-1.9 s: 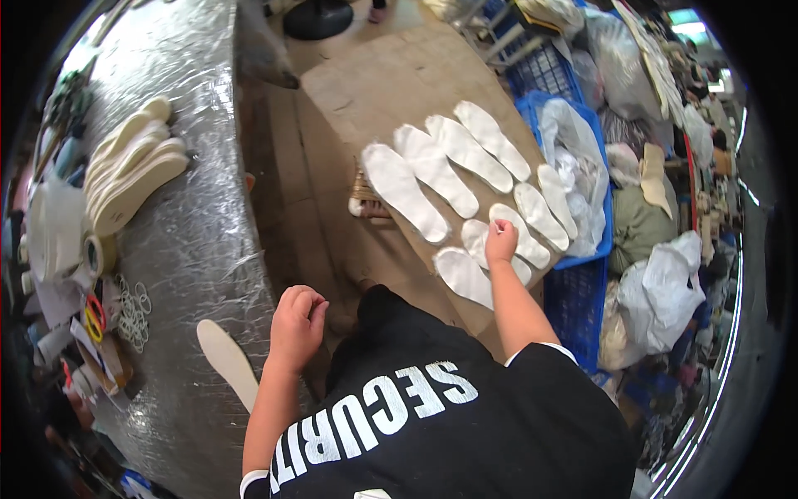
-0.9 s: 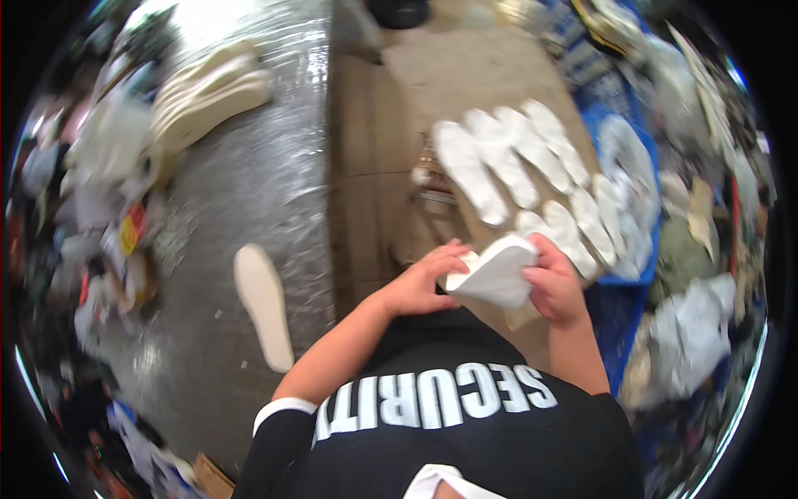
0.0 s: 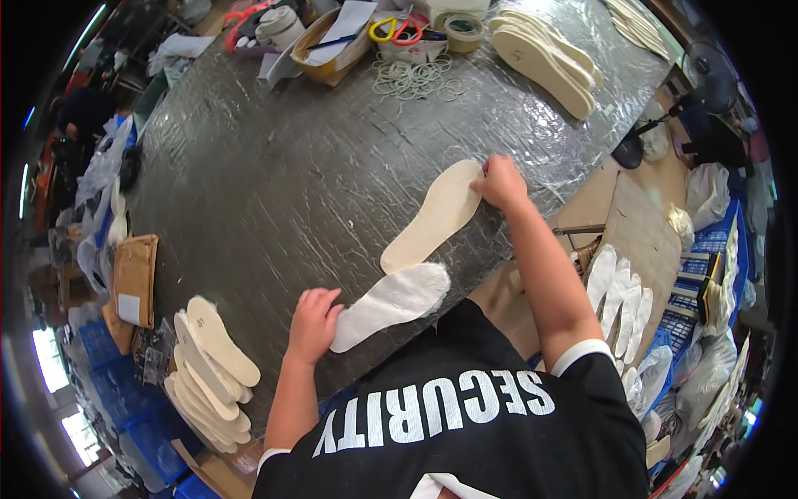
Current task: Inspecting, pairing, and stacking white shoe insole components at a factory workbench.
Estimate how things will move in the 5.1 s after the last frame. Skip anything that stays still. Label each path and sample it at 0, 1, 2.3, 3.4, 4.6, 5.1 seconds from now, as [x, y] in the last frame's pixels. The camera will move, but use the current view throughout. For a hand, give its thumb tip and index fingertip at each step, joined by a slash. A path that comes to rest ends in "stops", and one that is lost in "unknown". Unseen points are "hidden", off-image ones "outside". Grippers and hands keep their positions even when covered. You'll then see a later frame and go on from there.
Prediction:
beige insole marked 4T: [436, 217] [376, 327] [382, 309] [363, 306] stops
white fleece insole liner: [390, 303] [416, 275] [419, 275] [344, 311] [352, 305] [349, 302]
left hand: [340, 309]/[339, 293] [371, 370]/[364, 299] [377, 339]/[368, 281] [324, 330]/[330, 325] [353, 314]/[361, 317] [353, 311]/[360, 312]
right hand: [474, 183]/[488, 170] [447, 282]/[438, 255] [445, 302]/[429, 288] [360, 328]/[354, 321] [377, 299]/[378, 292] [380, 297]/[381, 291]

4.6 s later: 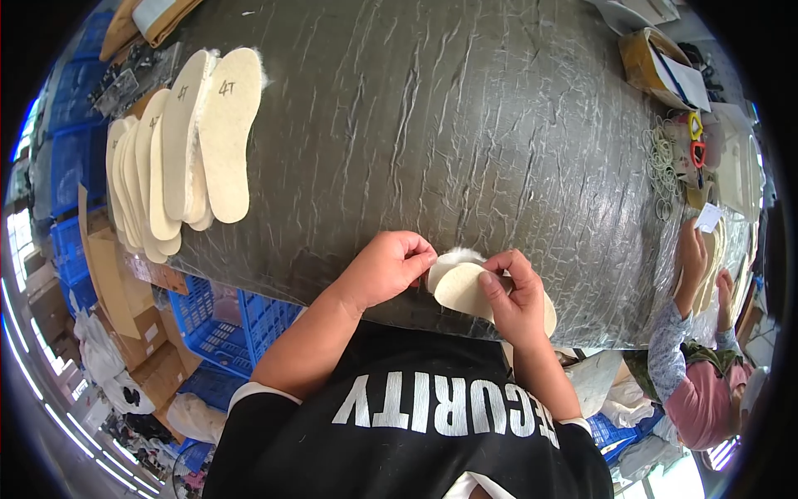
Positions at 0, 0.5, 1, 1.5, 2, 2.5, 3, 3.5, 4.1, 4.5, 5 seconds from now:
beige insole marked 4T: [489, 294] [493, 295] [496, 295] [498, 291] [474, 291] [474, 293] [470, 281] [473, 272] [494, 286] [478, 255] [405, 225]
white fleece insole liner: [456, 262] [462, 262] [464, 261] [472, 257] [473, 268] [477, 276] [475, 265] [491, 285] [508, 308] [467, 278] [405, 235]
left hand: [431, 257]/[432, 264] [438, 258]/[442, 263] [444, 263]/[444, 269] [443, 261]/[442, 262] [408, 279]/[411, 255] [448, 290]/[448, 261] [445, 277]/[443, 258] [436, 301]/[468, 239] [465, 288]/[468, 281] [441, 295]/[448, 263] [377, 259]/[376, 228]
right hand: [478, 279]/[485, 274] [481, 279]/[487, 275] [480, 279]/[486, 274] [476, 274]/[486, 256] [477, 284]/[490, 261] [469, 301]/[483, 288] [471, 290]/[484, 271] [463, 301]/[483, 238] [501, 296]/[507, 288] [490, 299]/[505, 249] [405, 246]/[386, 203]

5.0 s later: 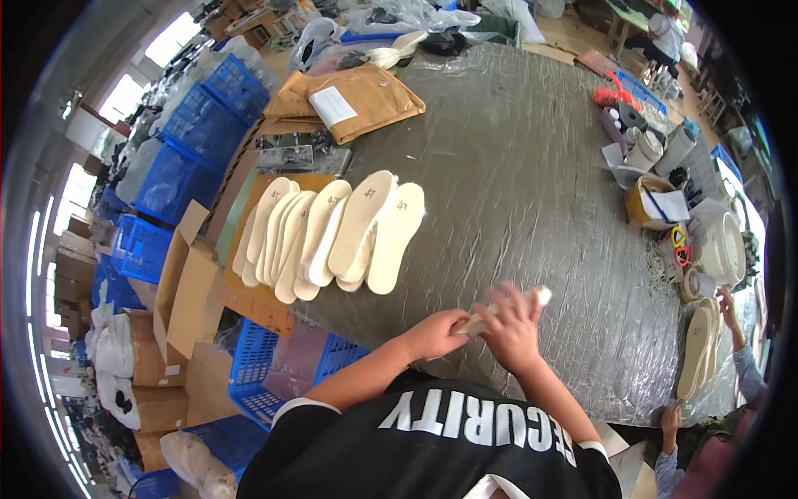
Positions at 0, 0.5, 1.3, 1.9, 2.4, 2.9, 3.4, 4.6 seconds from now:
beige insole marked 4T: [489, 317] [408, 234] [441, 272] hidden hidden hidden hidden hidden
white fleece insole liner: [493, 317] [417, 232] [444, 267] hidden hidden hidden hidden hidden
fleece-backed insole marked 4T: [394, 237] [394, 237] [449, 293] [449, 289] [421, 297] [416, 312] [409, 317] hidden
bundle of fleece-backed insoles: [355, 228] [355, 228] [355, 228] [355, 228] [355, 228] [374, 224] [389, 235] [408, 305]
left hand: [467, 338]/[468, 320] [396, 257]/[388, 253] [424, 288]/[423, 258] [422, 301]/[425, 276] [396, 300]/[389, 289] [374, 254]/[350, 230] [384, 262]/[368, 238] [341, 257]/[323, 246]
right hand: [484, 334]/[485, 297] [425, 261]/[446, 243] [445, 295]/[446, 282] [454, 293]/[448, 286] [434, 312]/[431, 305] [435, 309]/[441, 283] [442, 316]/[443, 308] [451, 324]/[428, 288]

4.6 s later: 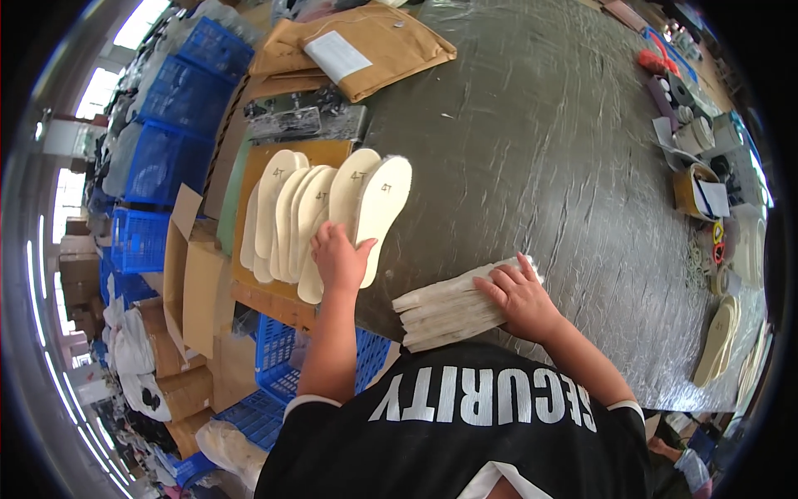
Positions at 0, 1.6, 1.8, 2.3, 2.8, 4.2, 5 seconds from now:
bundle of fleece-backed insoles: [459, 307] [450, 291] [455, 285] [461, 278] [465, 284] [451, 292] [471, 282]
left hand: [368, 241]/[345, 231] [422, 260]/[416, 240] [436, 262]/[436, 244] [440, 251]/[440, 237] [448, 267]/[456, 239] [319, 236]/[307, 232] [373, 258]/[391, 251]
right hand: [499, 316]/[477, 280] [494, 326]/[464, 286] [501, 334]/[477, 269] [496, 328]/[489, 268] [494, 322]/[492, 270] [495, 327]/[469, 272] [528, 271]/[527, 208]

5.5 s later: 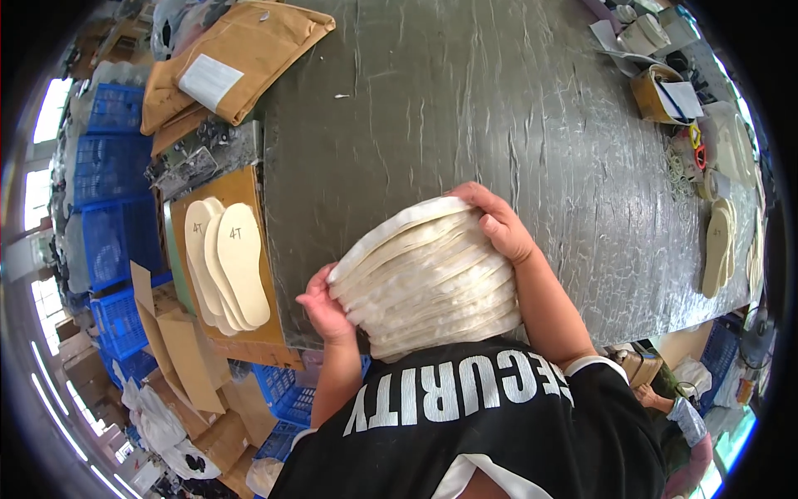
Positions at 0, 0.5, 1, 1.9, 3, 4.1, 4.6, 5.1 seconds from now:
bundle of fleece-backed insoles: [426, 279] [455, 285] [467, 278] [572, 280] [574, 288] [544, 299] [541, 306] [530, 304]
rubber band: hidden hidden hidden hidden hidden hidden [521, 259] [447, 295]
left hand: [293, 301]/[329, 270] [391, 269]/[373, 243] [412, 257]/[431, 233] [647, 204]/[645, 199] [652, 219]/[651, 213] [502, 258]/[508, 203] [511, 293]/[523, 251] [436, 309]/[435, 312]
right hand: [484, 223]/[450, 201] [478, 259]/[477, 206] [449, 287]/[430, 251] [526, 276]/[534, 240] [520, 292]/[523, 265] [537, 315]/[542, 270] [544, 320]/[534, 283] [541, 323]/[536, 266]

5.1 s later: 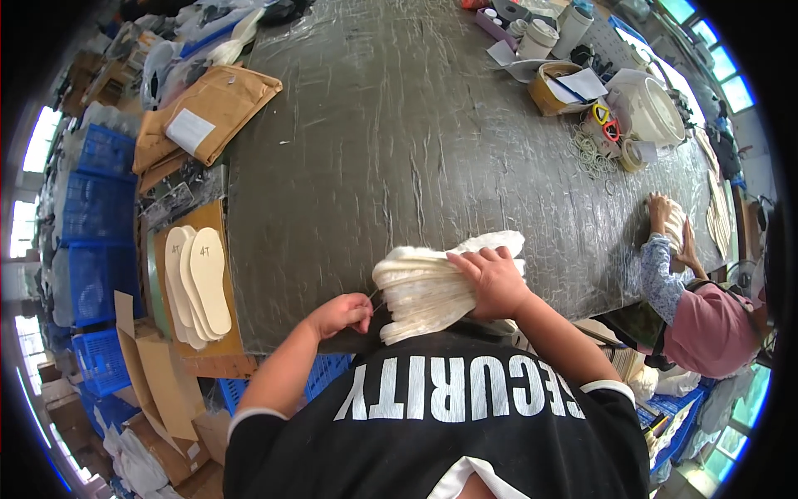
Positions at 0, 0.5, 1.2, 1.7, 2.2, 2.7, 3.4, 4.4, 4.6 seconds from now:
bundle of fleece-backed insoles: [443, 284] [438, 283] [434, 245] [467, 262] [480, 252] [503, 209] [512, 210] stops
small stack of insoles: [196, 284] [196, 284] [196, 284] [196, 284] [196, 284] [196, 284] [209, 285] [403, 241] [408, 246]
rubber band: [378, 297] [373, 300] [447, 225] [477, 251] [488, 241] [514, 203] hidden hidden hidden
left hand: [368, 308]/[371, 315] [363, 355]/[372, 338] [443, 296]/[442, 277] [440, 257]/[456, 252] [458, 266]/[463, 249] [394, 243]/[375, 224] [194, 298]/[197, 303] [356, 236]/[339, 211] [346, 235]/[326, 204]
right hand: [471, 311]/[450, 257] [467, 302]/[451, 242] [456, 261]/[447, 203] [484, 255]/[489, 223] [510, 257]/[506, 227] [542, 207]/[552, 189] [220, 288]/[242, 262] [432, 275]/[436, 256] [434, 289]/[435, 264]

